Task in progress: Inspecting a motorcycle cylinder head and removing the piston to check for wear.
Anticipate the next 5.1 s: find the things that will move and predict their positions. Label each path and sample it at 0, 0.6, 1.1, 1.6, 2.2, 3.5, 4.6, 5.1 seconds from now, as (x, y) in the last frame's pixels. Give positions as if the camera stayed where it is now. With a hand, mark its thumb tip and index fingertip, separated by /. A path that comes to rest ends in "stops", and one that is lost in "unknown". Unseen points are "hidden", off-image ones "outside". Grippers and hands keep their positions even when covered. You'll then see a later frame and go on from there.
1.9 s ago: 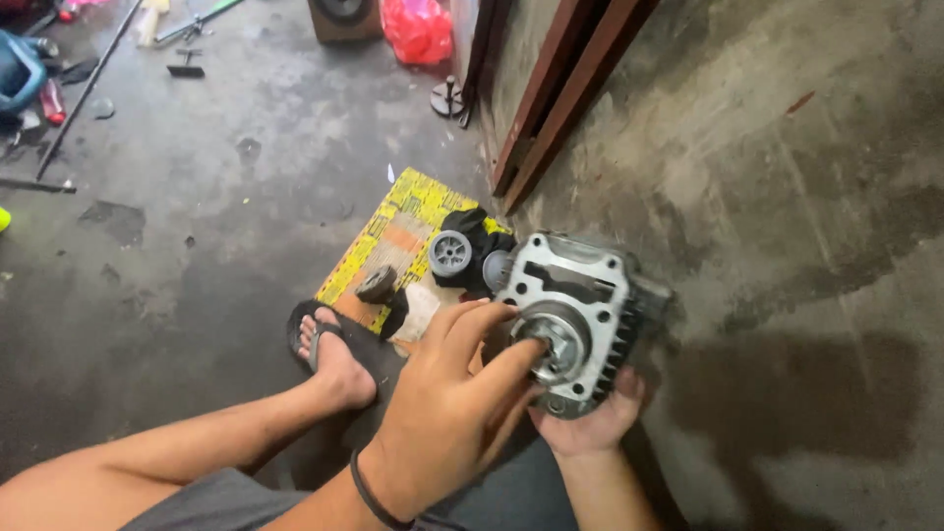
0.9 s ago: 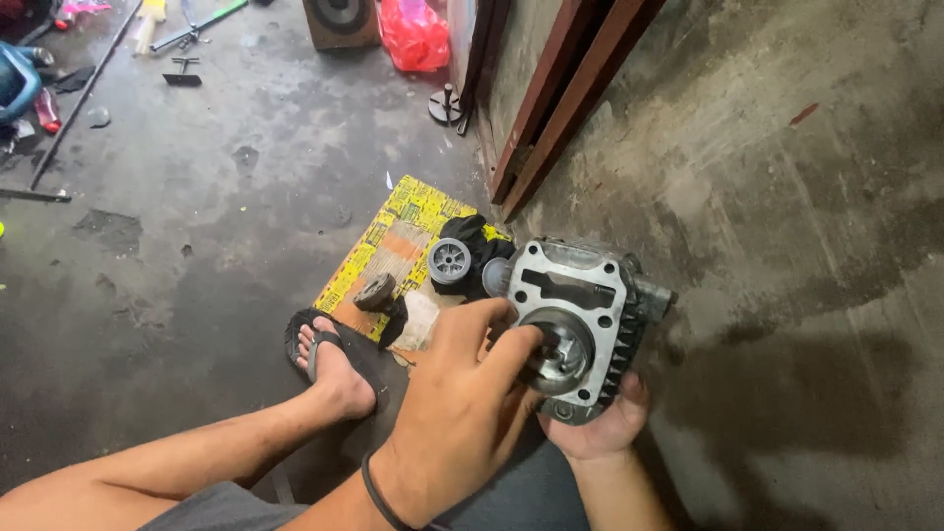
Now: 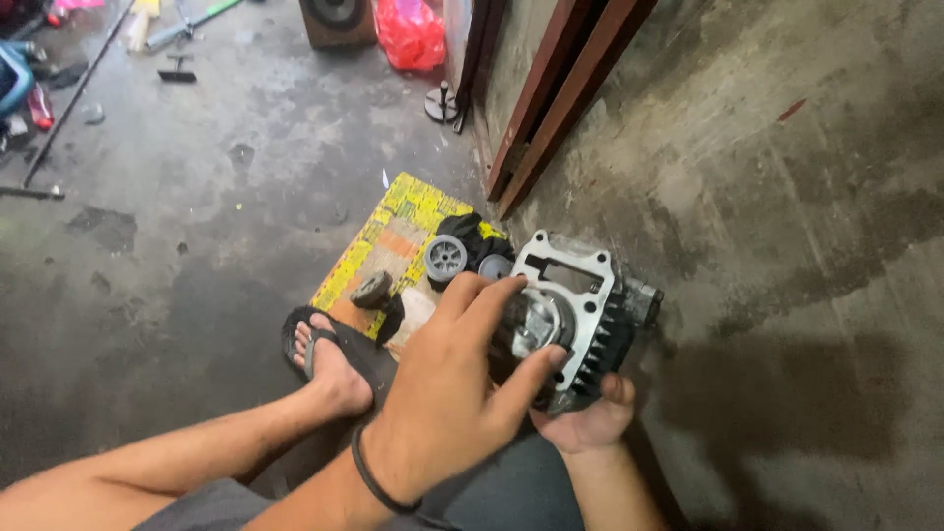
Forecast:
finned metal engine cylinder block: (575, 317) (573, 319) (586, 320) (578, 324) (598, 336) (415, 327) (422, 315) (422, 315)
silver metal piston: (534, 324) (511, 319) (502, 314) (478, 312) (443, 325) (268, 285) (280, 252) (298, 262)
left hand: (548, 356)/(522, 286) (518, 349)/(498, 284) (501, 329)/(494, 281) (440, 291)/(478, 281) (427, 290)/(468, 296) (236, 265)/(276, 247) (246, 237)/(284, 213) (265, 249)/(292, 224)
right hand: (605, 384)/(571, 322) (587, 389)/(562, 315) (600, 386)/(567, 319) (608, 397)/(576, 328) (633, 414)/(591, 376) (414, 327)/(428, 331) (458, 296)/(474, 307) (471, 301)/(489, 312)

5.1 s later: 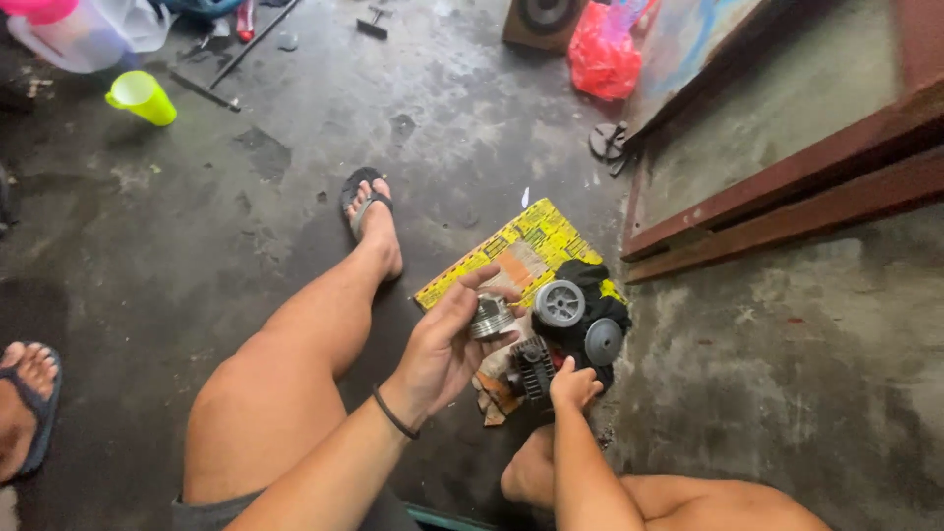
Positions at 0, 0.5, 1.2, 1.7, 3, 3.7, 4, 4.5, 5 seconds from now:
silver metal piston: (491, 317) (559, 330) (596, 347) (651, 349) (732, 424) (673, 355) (662, 372) (671, 375) (673, 397)
small black rag: hidden (658, 286) (627, 299) (656, 309) (770, 397) (716, 360) (689, 342) (691, 352) (710, 404)
left hand: (468, 293)/(496, 268) (549, 310)/(559, 262) (588, 315)/(605, 294) (618, 394)/(643, 288) (717, 462)/(726, 376) (655, 399)/(680, 369) (647, 393)/(659, 369) (647, 404)/(667, 376) (631, 418)/(658, 402)
right hand: (573, 358)/(586, 375) (646, 295)/(657, 274) (597, 369)/(616, 329) (680, 373)/(674, 312) (764, 453)/(797, 392) (693, 401)/(720, 377) (689, 387)/(710, 367) (664, 411)/(702, 346) (645, 429)/(711, 371)

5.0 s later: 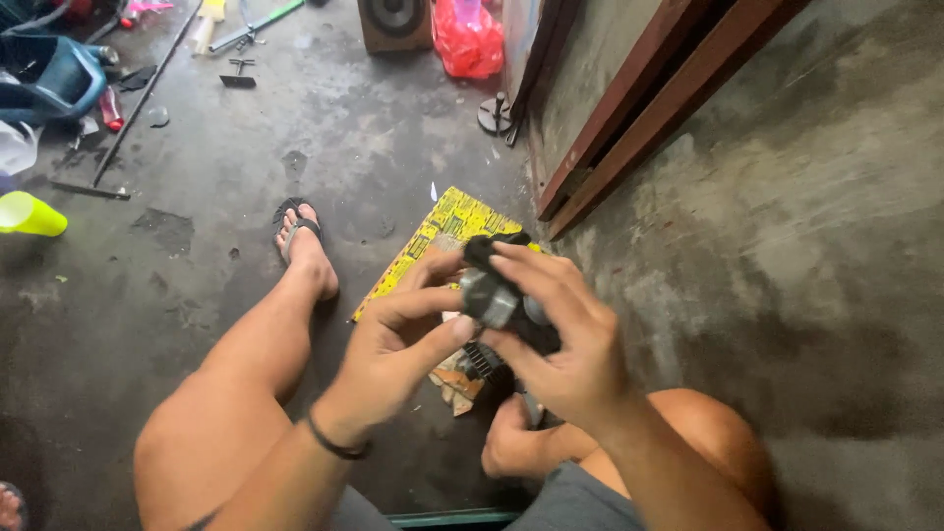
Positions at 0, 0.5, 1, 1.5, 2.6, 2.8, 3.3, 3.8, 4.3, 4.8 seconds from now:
silver metal piston: (490, 301) (461, 388) (445, 345) (436, 376) (414, 377) (419, 390) (409, 352) (420, 349) (424, 354) (411, 342)
small black rag: (516, 295) (440, 349) (448, 312) (447, 343) (448, 369) (457, 388) (524, 332) (516, 354) (509, 378) (456, 358)
left hand: (465, 332)/(480, 310) (429, 386)/(449, 384) (421, 371)/(427, 374) (404, 410)/(407, 404) (401, 387)/(401, 390) (403, 388)/(407, 394) (391, 376)/(394, 373) (416, 381)/(415, 375) (423, 387)/(422, 375) (413, 376)/(411, 369)
right hand: (481, 338)/(499, 265) (471, 426)/(463, 361) (443, 387)/(447, 302) (447, 413)/(445, 337) (445, 404)/(434, 363) (453, 402)/(440, 378) (508, 336)/(489, 323) (459, 384)/(447, 360) (466, 396)/(473, 370) (477, 382)/(464, 346)

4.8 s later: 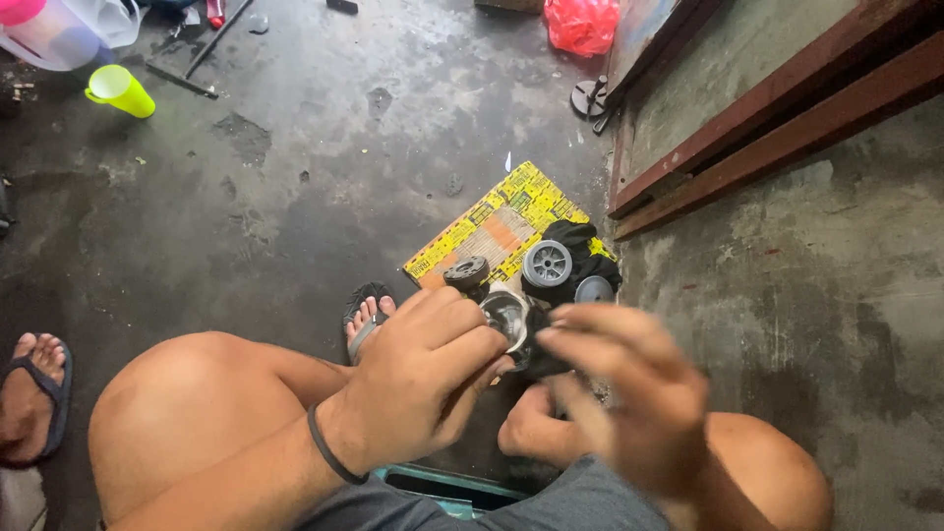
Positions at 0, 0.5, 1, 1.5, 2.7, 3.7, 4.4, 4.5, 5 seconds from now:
silver metal piston: (506, 322) (517, 365) (509, 324) (501, 316) (527, 367) (552, 353) (533, 385) (522, 414) (485, 337)
small black rag: (543, 348) (554, 387) (557, 322) (488, 346) (539, 343) (541, 318) (495, 341) (478, 359) (478, 300)
left hand: (501, 358)/(502, 351) (500, 370)/(500, 374) (489, 345)/(492, 344) (469, 332)/(480, 343) (506, 391)/(518, 372) (507, 389)/(536, 377) (471, 346)/(534, 332) (472, 314)/(526, 338) (453, 305)/(506, 281)
right hand: (558, 379)/(559, 339) (515, 436)/(543, 375) (549, 348)/(563, 317) (510, 383)/(489, 349) (517, 404)/(536, 323) (534, 423)/(523, 308) (503, 434)/(515, 333) (497, 462)/(497, 359) (494, 386)/(557, 298)

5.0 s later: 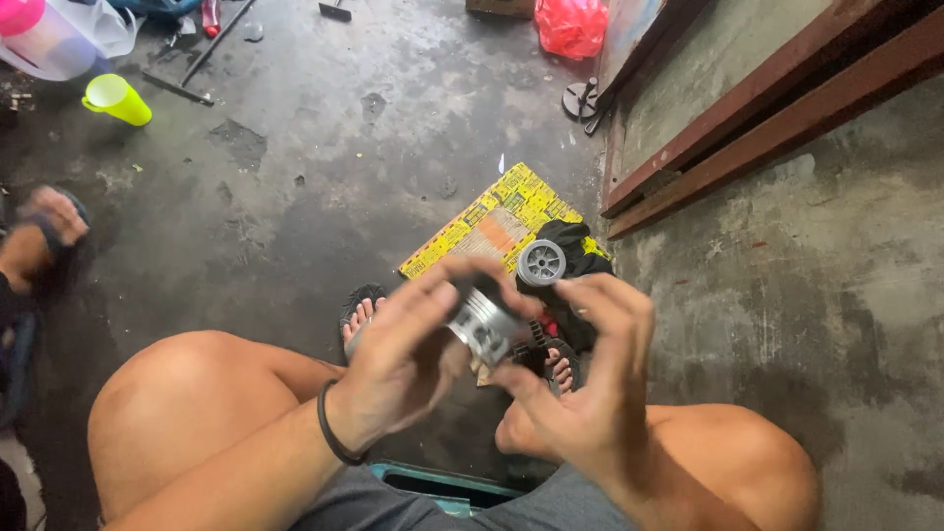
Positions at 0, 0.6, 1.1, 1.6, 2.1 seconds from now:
silver metal piston: (482, 326) (543, 324) (540, 307) (531, 324) (520, 333)
small black rag: (475, 291) (519, 305) (513, 294) (502, 297) (506, 308)
left hand: (451, 295)/(501, 273) (494, 344)/(522, 262) (490, 326)/(500, 292) (482, 313)/(518, 302) (513, 366)/(526, 285)
right hand: (492, 375)/(550, 287) (516, 368)/(558, 281) (522, 346)/(558, 273) (518, 362)/(543, 289) (524, 368)/(549, 291)

